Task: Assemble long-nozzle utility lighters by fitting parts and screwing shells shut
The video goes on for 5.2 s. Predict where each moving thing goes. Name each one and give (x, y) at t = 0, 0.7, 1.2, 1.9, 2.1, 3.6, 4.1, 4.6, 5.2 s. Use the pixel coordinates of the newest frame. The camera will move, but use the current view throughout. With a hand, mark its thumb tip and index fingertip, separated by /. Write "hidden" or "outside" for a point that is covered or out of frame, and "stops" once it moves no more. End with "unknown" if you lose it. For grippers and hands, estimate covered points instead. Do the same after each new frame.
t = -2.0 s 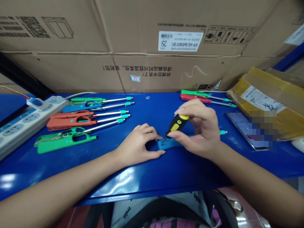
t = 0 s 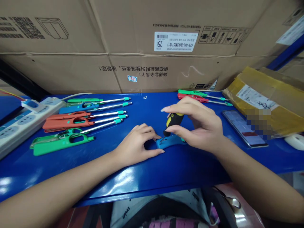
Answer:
black and yellow screwdriver: (171, 124) (170, 124) (165, 127) (166, 127) (169, 125) (163, 109) stops
blue long-nozzle lighter: (177, 141) (175, 141) (172, 142) (173, 141) (175, 138) (157, 122) (151, 117) (158, 124) (158, 127)
left hand: (164, 152)/(160, 141) (165, 152)/(159, 141) (164, 150)/(159, 141) (162, 149)/(157, 142) (158, 147)/(154, 141) (140, 124)/(136, 132) (143, 121)/(140, 124) (151, 127)/(145, 136) (152, 130)/(146, 139)
right hand: (171, 129)/(164, 109) (167, 133)/(167, 110) (168, 136)/(165, 119) (168, 134)/(159, 118) (172, 130)/(171, 112) (186, 112)/(180, 110) (185, 117)/(182, 116) (172, 128)/(167, 124) (173, 128)/(169, 128)

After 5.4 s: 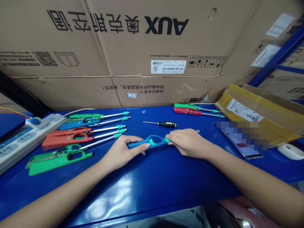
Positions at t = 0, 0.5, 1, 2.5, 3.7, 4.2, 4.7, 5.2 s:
blue long-nozzle lighter: (156, 141) (156, 140) (156, 140) (158, 141) (156, 141) (153, 144) (153, 132) (169, 131)
left hand: (151, 145)/(146, 153) (151, 142)/(146, 152) (150, 143)/(146, 149) (151, 148)/(152, 140) (149, 146)/(151, 145) (149, 149)/(143, 156) (145, 133)/(144, 148) (152, 140)/(156, 149)
right hand: (171, 141)/(167, 142) (169, 141)/(165, 138) (167, 140)/(164, 140) (168, 137)/(165, 138) (170, 143)/(168, 141) (167, 146)/(164, 148) (175, 122)/(177, 109) (172, 125)/(181, 140)

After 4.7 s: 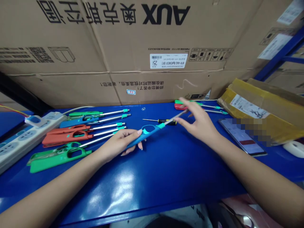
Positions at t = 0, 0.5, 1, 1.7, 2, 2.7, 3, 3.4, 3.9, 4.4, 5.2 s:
blue long-nozzle lighter: (152, 130) (168, 128) (168, 124) (163, 98) (173, 100) (193, 114) (193, 114) (185, 113) (196, 110) stops
red lighter cover shell half: (181, 106) (181, 106) (181, 106) (187, 108) (185, 110) (161, 134) (157, 137) (156, 143) (156, 148) (152, 139) (154, 134)
red lighter base shell half: (181, 108) (181, 108) (181, 108) (187, 110) (185, 113) (160, 138) (159, 143) (157, 145) (158, 151) (160, 151) (160, 144)
lighter mechanism with metal nozzle and fuel tank: (207, 110) (207, 110) (207, 110) (201, 111) (198, 114) (181, 130) (178, 136) (176, 137) (176, 143) (177, 145) (175, 139)
teal lighter trigger: hidden hidden hidden hidden hidden hidden hidden (163, 140) (165, 145) (167, 147) (165, 144)
left hand: (144, 131)/(143, 146) (150, 138)/(155, 147) (150, 135)/(154, 138) (150, 103)/(149, 95) (165, 104)/(165, 98) (171, 104)/(172, 105) (162, 142)/(162, 129) (149, 150)/(155, 140) (150, 154)/(156, 143) (144, 138)/(146, 127) (147, 146)/(153, 141)
right hand: (175, 119)/(177, 106) (172, 122)/(181, 137) (164, 133)/(164, 135) (195, 113)/(194, 107) (196, 116)/(192, 114) (179, 133)/(172, 132) (167, 147)/(159, 134) (186, 115)/(184, 110) (183, 125)/(179, 125) (186, 145)/(186, 143) (183, 141)/(178, 140)

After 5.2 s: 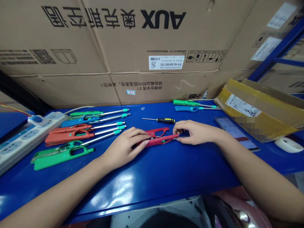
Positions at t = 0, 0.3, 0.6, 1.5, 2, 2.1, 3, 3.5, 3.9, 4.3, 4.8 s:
red lighter base shell half: (159, 141) (159, 144) (160, 152) (159, 159) stops
lighter mechanism with metal nozzle and fuel tank: (173, 136) (171, 136) (170, 136) (164, 140) (171, 138) (171, 138) (164, 139) (167, 140) (170, 140) (169, 141) (163, 137)
teal lighter trigger: (163, 141) (163, 137) (164, 137) (164, 137) (169, 128) (177, 130) stops
left hand: (146, 143)/(153, 139) (148, 151)/(153, 150) (150, 155)/(155, 154) (148, 145)/(151, 143) (143, 138)/(145, 136) (142, 136)/(143, 137) (148, 143)/(151, 140) (148, 143)/(150, 138) (148, 153)/(146, 148) (150, 166)/(149, 157) (146, 142)/(148, 137)
right hand: (180, 139)/(176, 138) (178, 138)/(173, 138) (175, 139)/(168, 134) (167, 137)/(164, 137) (175, 125)/(171, 122) (173, 125)/(168, 121) (164, 140)/(165, 140) (167, 140)/(168, 142) (176, 137)/(185, 141) (172, 142)/(171, 141) (164, 135)/(167, 137)

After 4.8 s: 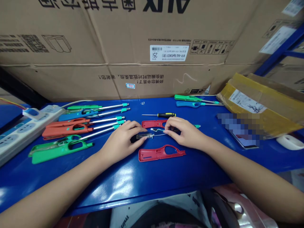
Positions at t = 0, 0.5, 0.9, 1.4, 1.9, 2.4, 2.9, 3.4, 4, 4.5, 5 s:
red lighter base shell half: (161, 153) (161, 153) (159, 154) (158, 152) (158, 150) (164, 148) (157, 139) stops
lighter mechanism with metal nozzle and fuel tank: (164, 133) (164, 137) (165, 145) (164, 150) (164, 148) (174, 140) (172, 137) stops
left hand: (146, 137)/(148, 133) (150, 142)/(152, 140) (153, 166)/(157, 146) (155, 157)/(157, 150) (153, 149)/(158, 146) (153, 156)/(160, 149) (147, 144)/(153, 140) stops
right hand: (165, 131)/(168, 133) (163, 142)/(158, 135) (161, 152)/(160, 150) (160, 155)/(159, 153) (163, 149)/(160, 148) (185, 136)/(181, 133) (182, 136)/(182, 138) (181, 137)/(180, 140) (180, 136)/(179, 141) (174, 135)/(179, 135) (178, 141)/(179, 137)

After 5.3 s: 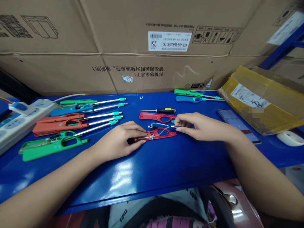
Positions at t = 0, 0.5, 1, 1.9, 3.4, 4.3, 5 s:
lighter mechanism with metal nozzle and fuel tank: (170, 127) (167, 127) (168, 134) (168, 137) stops
left hand: (144, 140)/(151, 137) (145, 142)/(142, 136) (148, 143)/(151, 136) (147, 135)/(149, 135) (146, 137)/(156, 132) (150, 142)/(157, 131) (150, 142)/(156, 128)
right hand: (177, 130)/(178, 131) (174, 128)/(171, 131) (176, 135)/(177, 138) (177, 138)/(178, 139) (178, 135)/(178, 138) (177, 136)/(178, 139) (176, 138)/(176, 139)

